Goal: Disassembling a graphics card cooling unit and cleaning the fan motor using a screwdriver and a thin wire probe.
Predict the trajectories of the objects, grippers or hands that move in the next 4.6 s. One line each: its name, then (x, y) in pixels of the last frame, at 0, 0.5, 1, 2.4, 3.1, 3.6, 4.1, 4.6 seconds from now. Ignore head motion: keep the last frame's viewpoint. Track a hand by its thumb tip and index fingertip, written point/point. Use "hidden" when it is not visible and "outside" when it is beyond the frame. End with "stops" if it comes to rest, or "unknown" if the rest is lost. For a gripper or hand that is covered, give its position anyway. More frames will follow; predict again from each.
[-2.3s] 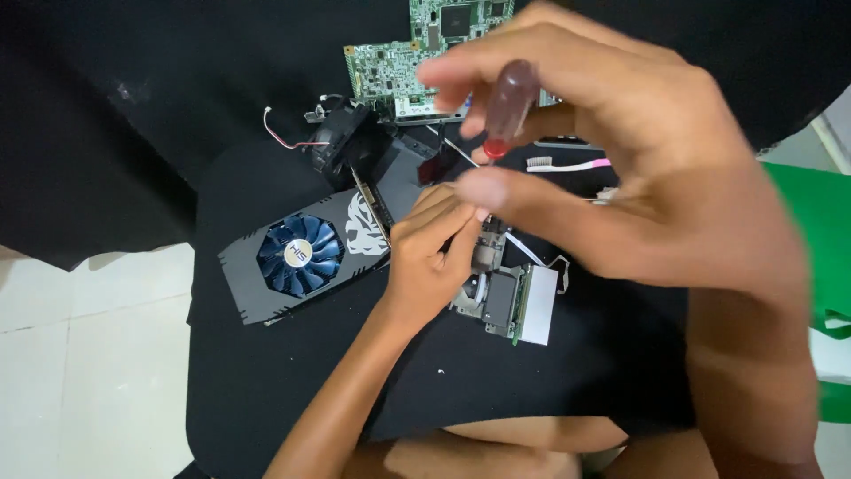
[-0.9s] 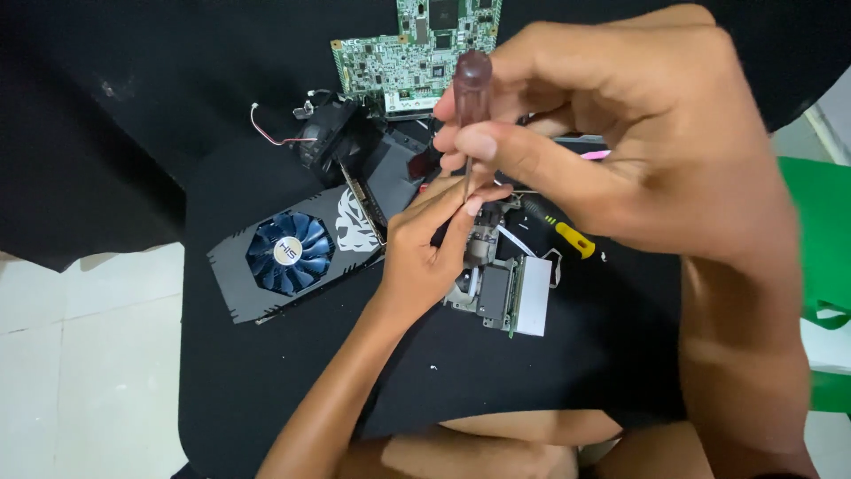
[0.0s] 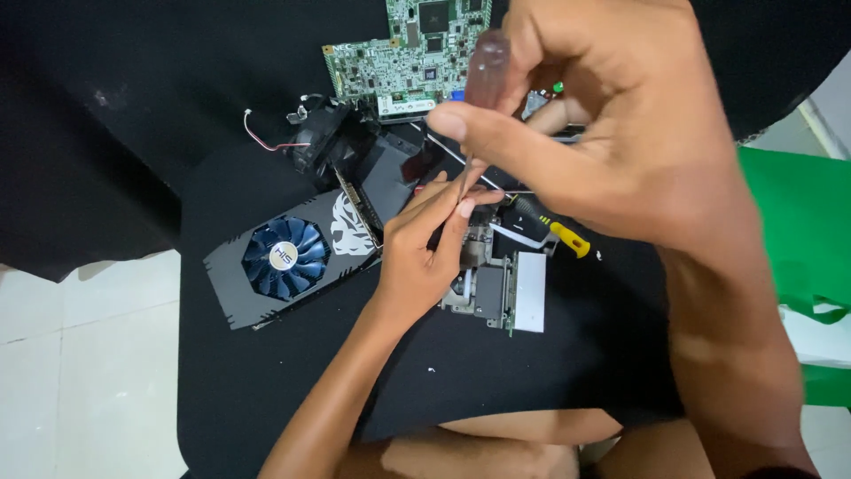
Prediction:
projector lens assembly with heatsink: (488, 273) (499, 273) (502, 275) (510, 272) (513, 262) stops
thin screwdriver with dark red translucent handle: (471, 157) (597, 89) (666, 103) (618, 130) (588, 99) (589, 101) (609, 105) (603, 116)
left hand: (467, 205)/(477, 164) (454, 209)/(479, 165) (463, 202)/(497, 181) (487, 219)/(499, 178) (481, 202)/(494, 168) (482, 202)/(493, 166) (481, 208)/(496, 175) (482, 207)/(497, 176)
right hand: (440, 115)/(498, 117) (709, 73)/(701, 88) (739, 61)/(737, 47) (703, 112)/(671, 48) (681, 107)/(653, 82) (645, 23)/(672, 92) (650, 23)/(656, 53) (644, 4)/(631, 42)

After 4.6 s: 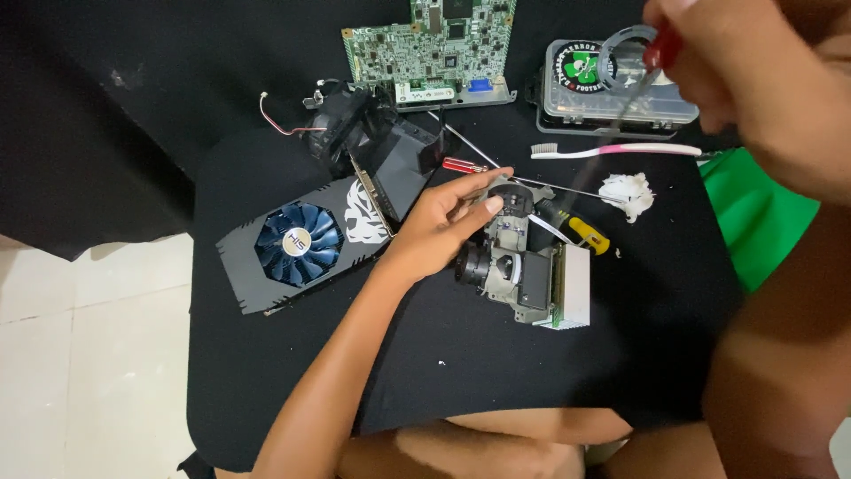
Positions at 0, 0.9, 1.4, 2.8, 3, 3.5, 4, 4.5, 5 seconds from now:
projector lens assembly with heatsink: (519, 259) (515, 269) (543, 274) (515, 285) (508, 290) (514, 302) (517, 299) (476, 286) (482, 268)
thin screwdriver with dark red translucent handle: (628, 106) outside (708, 231) (598, 268) (603, 290) (603, 294) stops
screwdriver with yellow and black handle: (537, 201) (537, 201) (537, 201) (537, 201) (537, 201) (522, 190) (599, 178) (786, 182) (621, 463)
left hand: (495, 199)/(511, 167) (491, 213)/(504, 168) (503, 216)/(521, 181) (508, 224)/(521, 197) (510, 229)/(523, 195) (526, 243)/(531, 196) (554, 376)/(525, 317) (468, 339)/(476, 295) (476, 323)/(459, 282)
right hand: outside/(659, 30) outside (812, 264)/(788, 265) (624, 304)/(616, 289) (621, 264)/(616, 264) (561, 235)/(564, 206) (630, 219)/(638, 203) (793, 243)/(820, 217) outside

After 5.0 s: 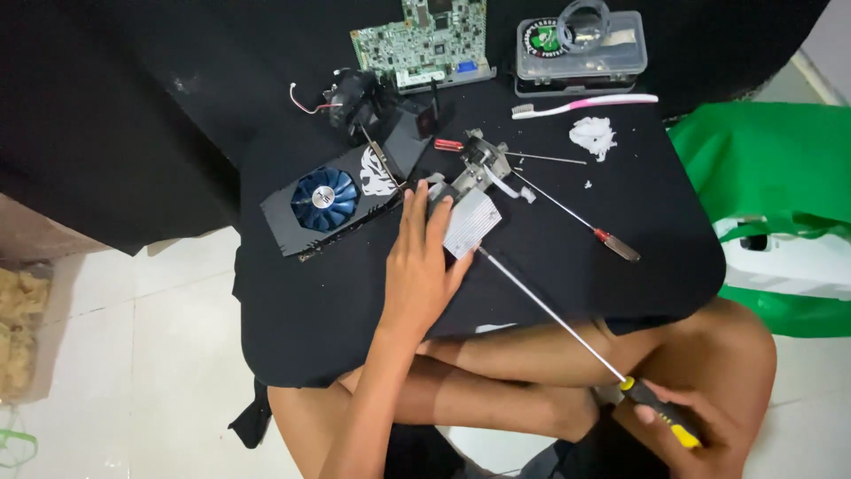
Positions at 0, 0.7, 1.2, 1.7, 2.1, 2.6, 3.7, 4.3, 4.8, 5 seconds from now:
graphics card with blue fan: (332, 196) (332, 196) (332, 196) (332, 196) (332, 196) (332, 196) (338, 198) (352, 214) (427, 228) (418, 229)
projector lens assembly with heatsink: (469, 193) (467, 199) (464, 200) (461, 200) (463, 200) (293, 163) (277, 136) stops
screwdriver with yellow and black handle: (612, 370) (582, 365) (593, 369) (597, 357) (604, 357) (626, 331) (616, 332) (641, 327) (537, 132) (528, 136)
left hand: (471, 247)/(452, 204) (472, 248)/(450, 205) (471, 248)/(448, 206) (471, 249)/(443, 208) (464, 253)/(449, 208) (313, 220)/(260, 184) (360, 233)/(326, 156) (375, 253)/(356, 183) (446, 266)/(424, 211) (445, 267)/(415, 196)
right hand: (641, 405)/(647, 389) (612, 405)/(620, 385) (619, 404)/(627, 385) (624, 393)/(634, 373) (632, 385)/(638, 364) (649, 365)/(646, 346) (633, 362)/(633, 346) (657, 360)/(666, 346) (579, 158)/(575, 138) (565, 157)/(567, 140)

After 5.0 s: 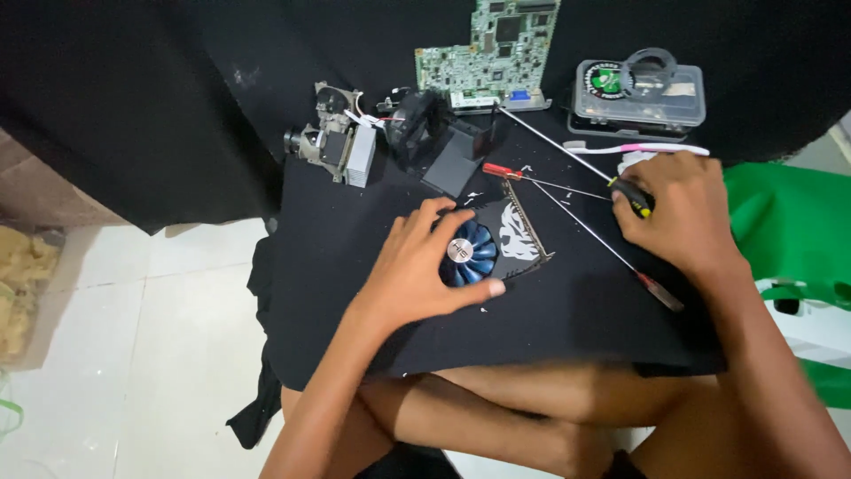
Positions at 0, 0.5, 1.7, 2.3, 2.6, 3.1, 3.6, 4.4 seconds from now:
graphics card with blue fan: (472, 249) (474, 241) (487, 239) (486, 239) (486, 237) stops
screwdriver with bright red handle: (548, 184) (521, 152) (559, 361) (551, 357) (548, 363) (562, 359) (553, 363) (550, 369)
left hand: (494, 290)/(470, 216) (482, 289)/(458, 210) (505, 223)/(501, 181) (504, 222)/(502, 181) (504, 222)/(502, 181) (505, 222)/(501, 181) (513, 215)/(496, 179) (513, 213)/(493, 181)
right hand: (617, 195)/(621, 179) (519, 164)/(528, 153) (581, 386)/(570, 373) (571, 381)/(562, 373) (567, 382)/(556, 397) (590, 396)/(582, 394) (588, 405)/(570, 394) (572, 410)/(558, 407)

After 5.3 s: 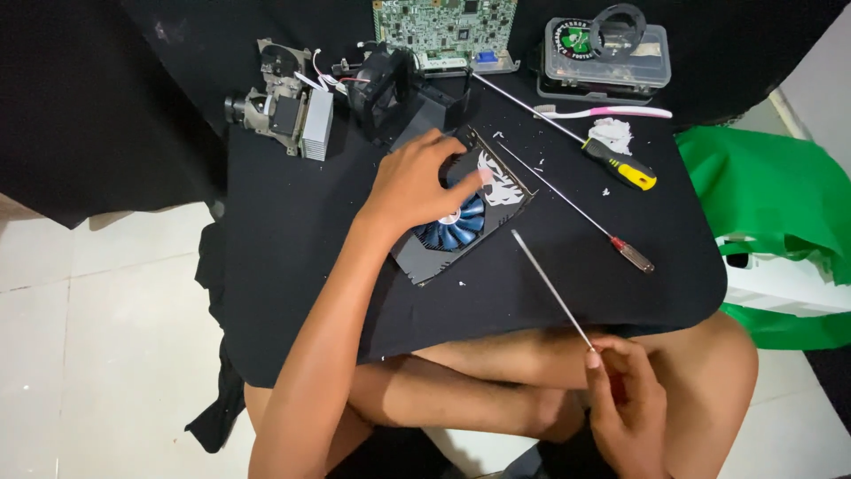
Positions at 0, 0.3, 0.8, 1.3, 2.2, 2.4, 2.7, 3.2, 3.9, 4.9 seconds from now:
graphics card with blue fan: (456, 206) (457, 206) (457, 207) (456, 209) (460, 220) (471, 220) (444, 190) (461, 230) (490, 208) (458, 227)
screwdriver with bright red handle: (572, 319) (549, 332) (546, 323) (536, 326) (611, 329) (612, 331) (615, 330) (615, 259) (615, 143) (557, 142)
left hand: (484, 173)/(465, 154) (476, 168)/(462, 155) (477, 169)/(463, 152) (485, 174)/(468, 147) (501, 255)/(478, 134) (513, 250)/(491, 120) (478, 188)/(454, 99) (412, 196)/(442, 194) (463, 274)/(405, 251) (489, 265)/(451, 177)
right hand: (594, 358)/(592, 349) (571, 365)/(569, 352) (581, 359)/(567, 342) (560, 367)/(552, 356) (621, 366)/(623, 368) (623, 366)/(626, 368) (628, 369)/(632, 358) (501, 357)/(562, 308) (531, 185)/(587, 189) (577, 183)/(577, 221)

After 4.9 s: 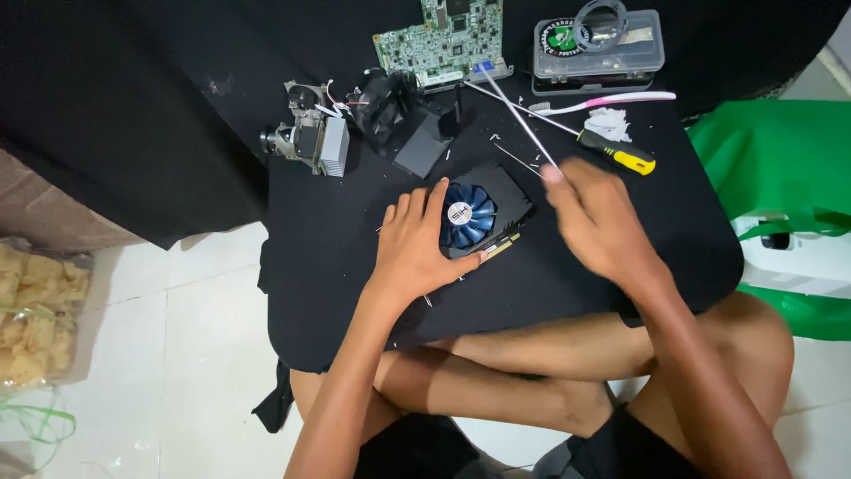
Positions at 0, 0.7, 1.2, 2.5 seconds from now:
screwdriver with bright red handle: (535, 140) (559, 224) stops
crumpled white tissue: (608, 125) (608, 125) (605, 117) (474, 151)
left hand: (482, 258)/(443, 181) (482, 237)/(439, 171) (405, 166)/(426, 153) (432, 181)/(441, 170)
right hand: (550, 176)/(557, 212) (570, 243)/(583, 237) (606, 131)/(595, 116) (470, 168)/(462, 147)

